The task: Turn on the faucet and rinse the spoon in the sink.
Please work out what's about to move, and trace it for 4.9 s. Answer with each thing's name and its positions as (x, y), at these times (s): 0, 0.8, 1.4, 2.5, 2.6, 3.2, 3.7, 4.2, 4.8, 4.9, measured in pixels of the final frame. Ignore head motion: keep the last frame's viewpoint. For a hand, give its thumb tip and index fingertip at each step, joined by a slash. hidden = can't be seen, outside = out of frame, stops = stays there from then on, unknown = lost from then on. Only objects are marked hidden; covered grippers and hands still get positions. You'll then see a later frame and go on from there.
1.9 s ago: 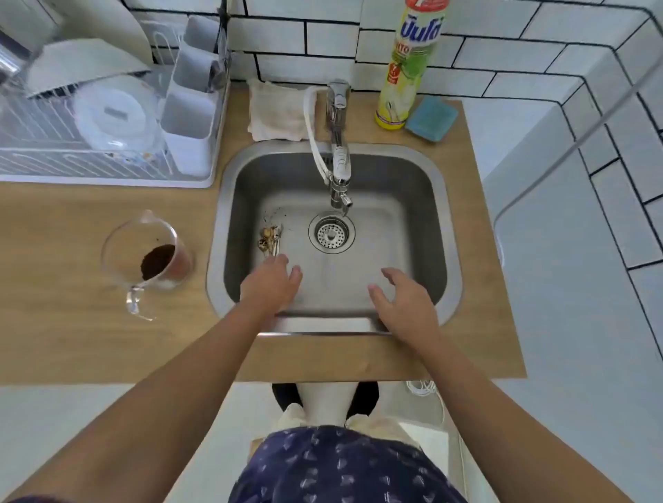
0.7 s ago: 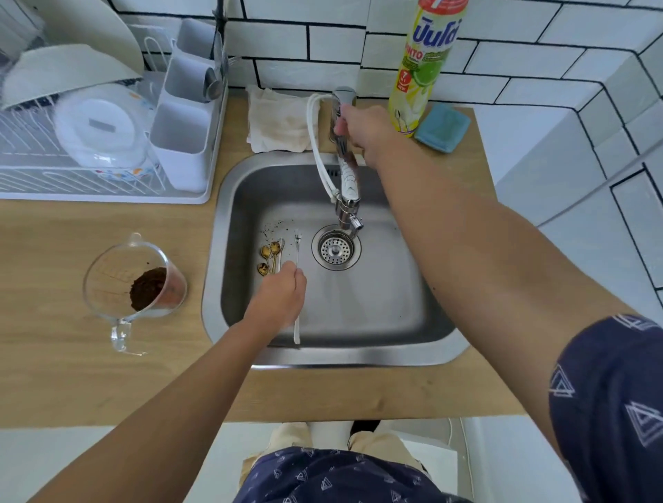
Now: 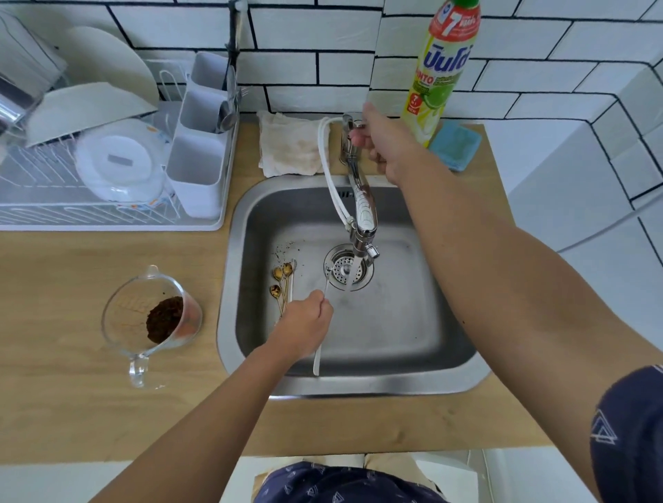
long silver spoon: (322, 319) (330, 322) (337, 318) (327, 314) (327, 313) (330, 314) (324, 314) (326, 312) (388, 265) (394, 266)
left hand: (323, 298)/(322, 313) (334, 301)/(333, 317) (345, 302)/(344, 319) (337, 302)/(342, 324) (334, 304)/(339, 326) (337, 302)/(342, 325) (338, 297)/(337, 313) (338, 298)/(341, 322) (361, 255)/(361, 284) (367, 265)/(372, 286)
right hand: (368, 108)/(352, 135) (372, 123)/(356, 139) (347, 271)/(345, 282) (346, 268)/(345, 275) (350, 268)/(344, 276) (355, 267)/(351, 276) (339, 278)/(339, 271) (345, 267)/(342, 279) (400, 255)/(396, 257) (411, 255)/(404, 258)

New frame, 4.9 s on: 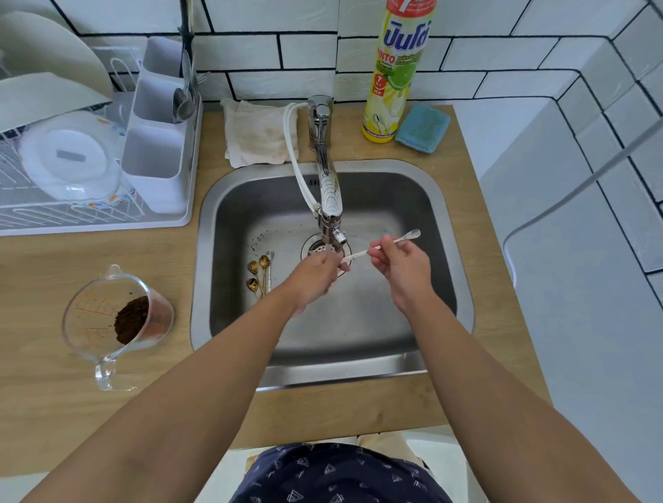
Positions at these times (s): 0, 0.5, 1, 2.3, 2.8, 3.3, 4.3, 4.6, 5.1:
long silver spoon: (368, 251) (300, 298) (298, 301) (297, 301) (297, 300) (296, 302) (293, 303) (295, 304) (358, 251)
left hand: (340, 252)/(347, 273) (312, 277)/(323, 288) (300, 295)/(308, 303) (297, 289)/(298, 310) (304, 288)/(302, 307) (302, 290)/(300, 311) (299, 292)/(300, 312) (304, 289)/(304, 311) (338, 255)/(339, 268)
right hand: (384, 239)/(378, 243) (308, 269)/(319, 261) (310, 267)/(322, 259) (315, 263)/(319, 265) (308, 270)/(317, 264) (330, 251)/(327, 264) (300, 276)/(311, 265) (305, 267)/(314, 265) (375, 239)/(380, 240)

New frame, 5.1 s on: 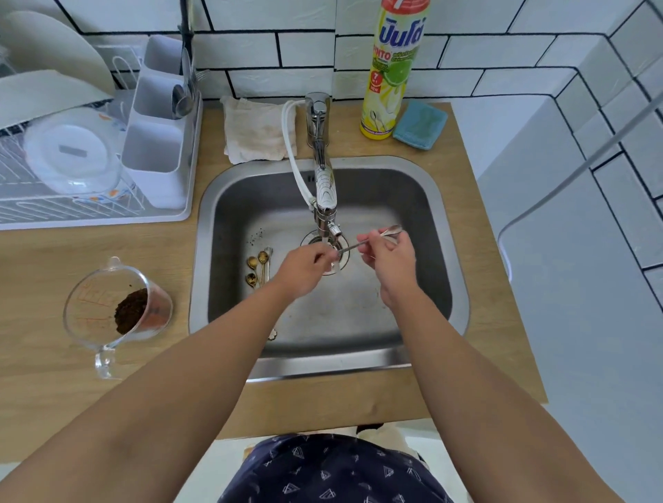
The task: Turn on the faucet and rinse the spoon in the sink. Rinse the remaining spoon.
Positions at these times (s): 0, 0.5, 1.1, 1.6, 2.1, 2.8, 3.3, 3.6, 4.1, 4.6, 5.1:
long silver spoon: (354, 246) (359, 245) (352, 247) (325, 263) (314, 260) (359, 246) (370, 254) (369, 260) (355, 257) (347, 255) (340, 262)
gold spoon with flower handle: (255, 288) (255, 288) (255, 288) (255, 288) (255, 288) (255, 288) (256, 296) (255, 297) (315, 276) (319, 279) (313, 277)
left hand: (335, 250)/(336, 263) (325, 249)/(324, 272) (331, 239)/(315, 274) (313, 269)/(312, 289) (303, 265)/(296, 292) (343, 272)/(347, 289) (263, 294)/(254, 291) (264, 296)/(257, 300) (315, 276)/(319, 289) (317, 282)/(319, 295) (308, 279)/(310, 288)
right hand: (372, 234)/(377, 235) (382, 231)/(386, 232) (369, 234)/(369, 234) (333, 249)/(330, 255) (320, 247)/(314, 252) (352, 235)/(340, 241) (361, 239)/(351, 241) (362, 241)/(350, 247) (316, 258)/(333, 251) (324, 249)/(325, 258) (309, 254)/(315, 258)

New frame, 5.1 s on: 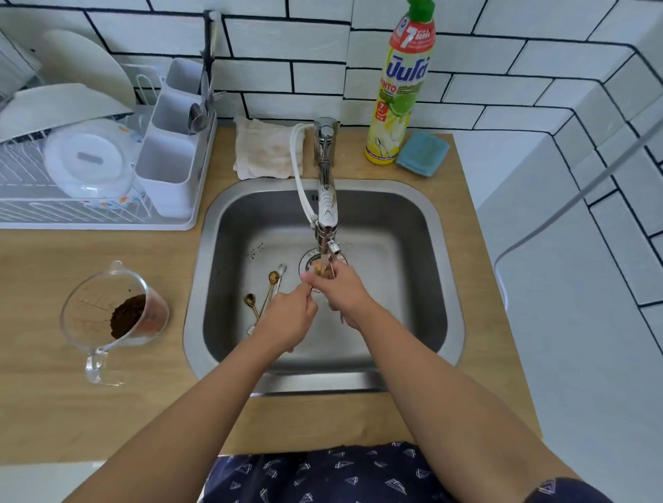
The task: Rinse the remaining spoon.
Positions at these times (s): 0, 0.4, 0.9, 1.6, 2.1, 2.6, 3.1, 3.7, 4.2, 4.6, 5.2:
long silver spoon: (338, 280) (338, 280) (339, 279) (341, 276) (337, 277) (345, 268) (342, 273) (338, 282) (388, 260) (374, 255) (389, 261)
gold spoon with flower handle: (310, 292) (311, 291) (308, 298) (308, 296) (308, 290) (314, 290) (312, 292) (312, 299) (357, 260) (346, 256) (358, 261)
left hand: (305, 295)/(307, 304) (307, 296)/(306, 305) (309, 293)/(307, 312) (307, 288)/(306, 315) (305, 286)/(305, 317) (315, 290)/(314, 314) (311, 294)/(311, 316) (309, 295)/(313, 315) (343, 256)/(331, 280) (342, 265)/(318, 289) (326, 272)/(333, 277)
right hand: (308, 270)/(313, 275) (322, 259)/(316, 270) (320, 257)/(317, 271) (323, 260)/(320, 273) (312, 267)/(311, 271) (319, 265)/(325, 269) (320, 262)/(317, 268) (313, 273)/(314, 279) (375, 245)/(366, 254) (358, 243)/(353, 253) (374, 246)/(368, 256)

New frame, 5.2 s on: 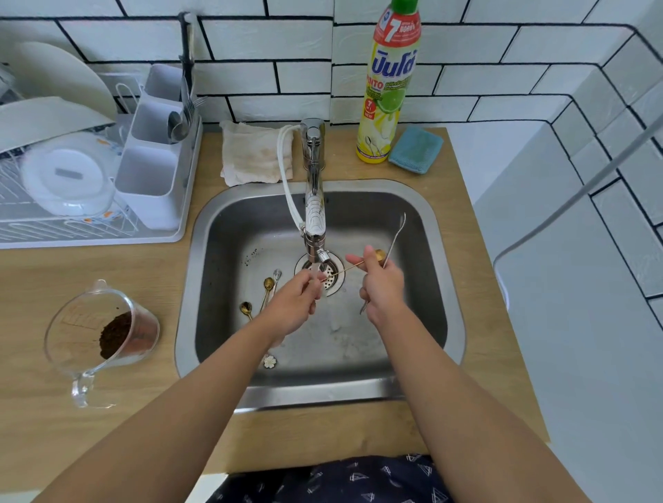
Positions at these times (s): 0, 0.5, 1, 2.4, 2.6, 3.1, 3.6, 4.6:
long silver spoon: (384, 263) (383, 260) (344, 276) (351, 276) (341, 283) (344, 275) (339, 274) (369, 274)
gold spoon with flower handle: (350, 268) (346, 268) (326, 274) (316, 293) (315, 299) (307, 308) (294, 301) (343, 271)
left hand: (320, 278)/(327, 283) (321, 275)/(331, 282) (315, 277)/(325, 293) (311, 302)/(315, 308) (310, 306)/(315, 309) (303, 318)/(300, 327) (286, 314)/(290, 323) (317, 268)/(322, 281)
right hand: (369, 249)/(363, 259) (361, 245)/(364, 257) (314, 274)/(321, 278) (318, 273)/(319, 281) (308, 281)/(309, 287) (317, 273)/(321, 278) (319, 270)/(312, 272) (354, 263)/(347, 266)

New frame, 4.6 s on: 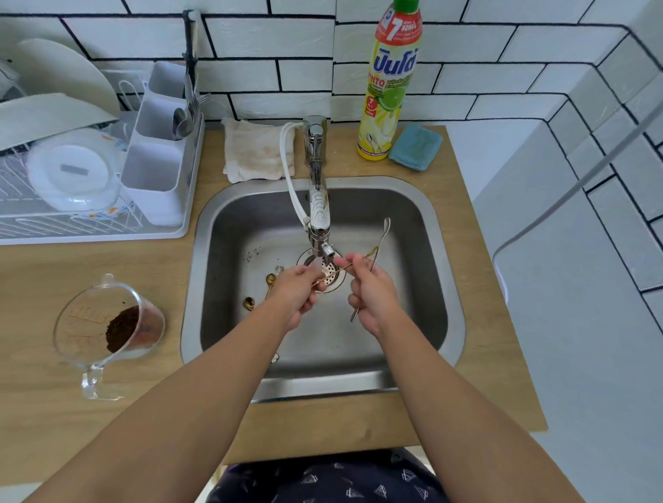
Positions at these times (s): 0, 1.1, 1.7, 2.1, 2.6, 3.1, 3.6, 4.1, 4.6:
long silver spoon: (371, 269) (346, 271) (329, 282) (318, 290) (364, 269) (360, 275) (365, 280) (358, 284) (340, 276)
gold spoon with flower handle: (345, 265) (309, 292) (300, 304) (308, 306) (364, 273) (363, 277) (366, 282) (360, 286) (342, 278)
gold spoon with flower handle: (252, 309) (252, 309) (252, 309) (257, 317) (261, 324) (261, 300) (270, 279) (284, 289) (307, 299)
left hand: (319, 263)/(325, 276) (300, 301)/(305, 315) (286, 317)/(291, 333) (301, 306)/(313, 314) (262, 305)/(254, 303) (263, 301)/(258, 302) (275, 280)/(271, 287) (290, 291)/(286, 297) (310, 303)/(314, 305)
right hand: (356, 258)/(349, 261) (323, 262)/(324, 259) (320, 260)/(307, 274) (300, 269)/(291, 286) (355, 258)/(339, 261) (357, 253)/(336, 262) (358, 261)/(339, 270) (339, 268)/(332, 274) (320, 265)/(314, 274)

